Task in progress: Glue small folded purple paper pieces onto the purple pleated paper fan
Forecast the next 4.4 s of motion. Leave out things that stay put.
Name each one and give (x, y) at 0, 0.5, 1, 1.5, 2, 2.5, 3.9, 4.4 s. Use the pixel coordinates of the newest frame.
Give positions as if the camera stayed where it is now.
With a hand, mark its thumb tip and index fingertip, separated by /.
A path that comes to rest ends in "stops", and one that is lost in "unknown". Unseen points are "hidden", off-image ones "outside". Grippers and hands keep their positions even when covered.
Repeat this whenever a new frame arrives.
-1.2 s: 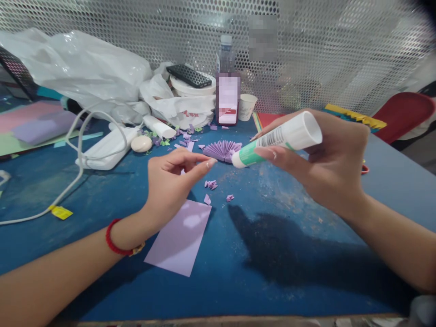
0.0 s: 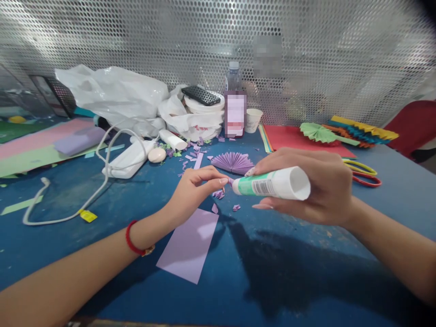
white and green glue stick: (271, 184) (267, 193) (262, 197) (275, 176) (282, 175) (262, 202) (254, 203) (274, 194)
small folded purple paper piece: (230, 181) (229, 188) (229, 192) (237, 197) (255, 220) (254, 221) (250, 222) (254, 221)
left hand: (228, 181)/(231, 186) (230, 187)/(231, 195) (229, 190)/(230, 197) (236, 198)/(239, 202) (245, 228)/(251, 216) (241, 226)/(241, 225) (240, 228)/(243, 231) (242, 229)/(247, 229)
right hand: (256, 207)/(257, 185) (252, 216)/(250, 203) (249, 222)/(251, 205) (259, 196)/(267, 182) (266, 190)/(280, 185) (256, 214)/(270, 208) (255, 217)/(267, 213) (268, 208)/(290, 206)

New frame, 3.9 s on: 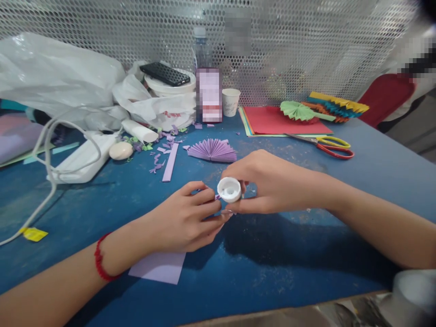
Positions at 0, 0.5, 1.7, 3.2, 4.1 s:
white and green glue stick: (229, 193) (246, 182) (237, 197) (265, 143) (304, 92)
small folded purple paper piece: (230, 213) (234, 210) (234, 211) (248, 162) (276, 120)
left hand: (219, 220)/(223, 223) (221, 221)/(227, 219) (221, 227)/(217, 212) (205, 197)/(194, 205) (213, 155)/(222, 136)
right hand: (231, 208)/(243, 201) (242, 198)/(264, 192) (238, 202)/(240, 200) (255, 155)/(264, 151) (288, 113)/(303, 106)

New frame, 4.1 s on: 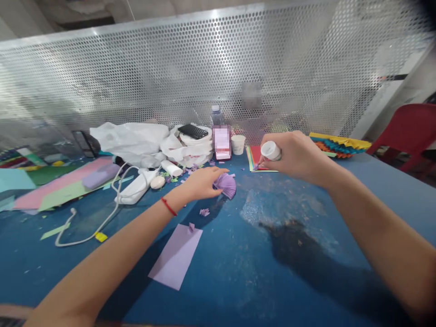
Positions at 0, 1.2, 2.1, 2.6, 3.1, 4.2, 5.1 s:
white and green glue stick: (271, 151) (286, 214) hidden hidden (310, 196) (341, 199) (321, 269)
purple pleated paper fan: (225, 184) (228, 250) (259, 244) (228, 222) (246, 272) (258, 290) (279, 278)
small folded purple paper piece: (256, 167) (264, 226) hidden hidden (279, 207) (302, 209) (302, 284)
left hand: (221, 187)/(228, 173) (218, 239)/(223, 232) (250, 260)/(251, 243) (229, 230)/(231, 213) (247, 254)/(243, 241) outside outside
right hand: (264, 162)/(271, 159) (270, 223)/(275, 224) unknown

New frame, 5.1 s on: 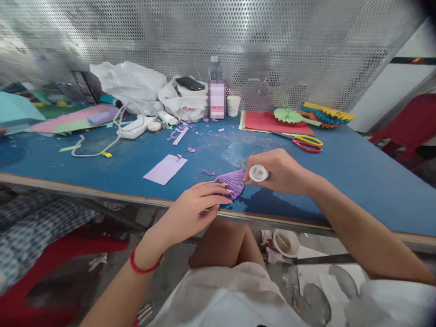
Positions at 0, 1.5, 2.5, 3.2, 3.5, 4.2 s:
white and green glue stick: (259, 174) (260, 167) (258, 171) (263, 164) (269, 156) (267, 167)
small folded purple paper piece: (244, 182) (239, 177) (236, 180) (241, 175) (243, 168) (240, 179)
left hand: (216, 203)/(232, 204) (232, 182)/(230, 182) (231, 186)/(231, 186) (235, 188)/(230, 177) (235, 194)/(237, 178) (234, 196)/(237, 177)
right hand: (250, 177)/(250, 179) (243, 176)/(247, 174) (241, 180)/(246, 177) (246, 174)/(251, 172) (249, 167)/(258, 165) (246, 178)/(252, 176)

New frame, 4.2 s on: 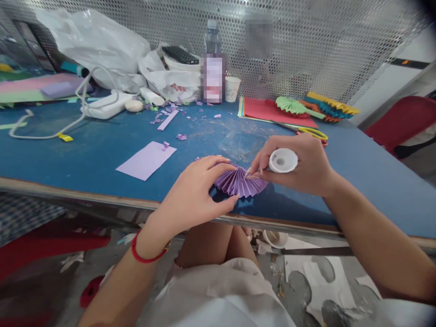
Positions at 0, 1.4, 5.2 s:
white and green glue stick: (283, 161) hidden (281, 208)

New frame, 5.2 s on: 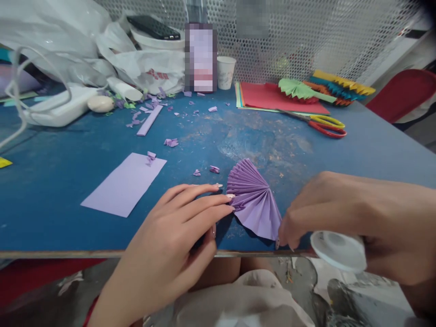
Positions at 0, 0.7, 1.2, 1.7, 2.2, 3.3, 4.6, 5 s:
white and green glue stick: (339, 252) (300, 217) (283, 213) (275, 209) (266, 205) (277, 198) (216, 187) (217, 180)
small folded purple paper piece: (215, 169) (215, 169) (215, 169) (215, 169) (215, 169) (212, 200) (203, 211) (207, 211)
left hand: (208, 227)/(236, 213) (208, 215)/(227, 202) (194, 199)/(208, 188) (188, 189)/(197, 180) (183, 188)/(190, 180) (201, 205)/(210, 201) (191, 220)/(203, 213) (194, 225)/(204, 213)
right hand: (314, 238)/(295, 252) (291, 220)/(267, 228) (281, 218)/(262, 227) (270, 220)/(263, 228) (264, 216)/(258, 220) (268, 204)/(267, 207) (171, 188)/(224, 174) (164, 166)/(226, 165)

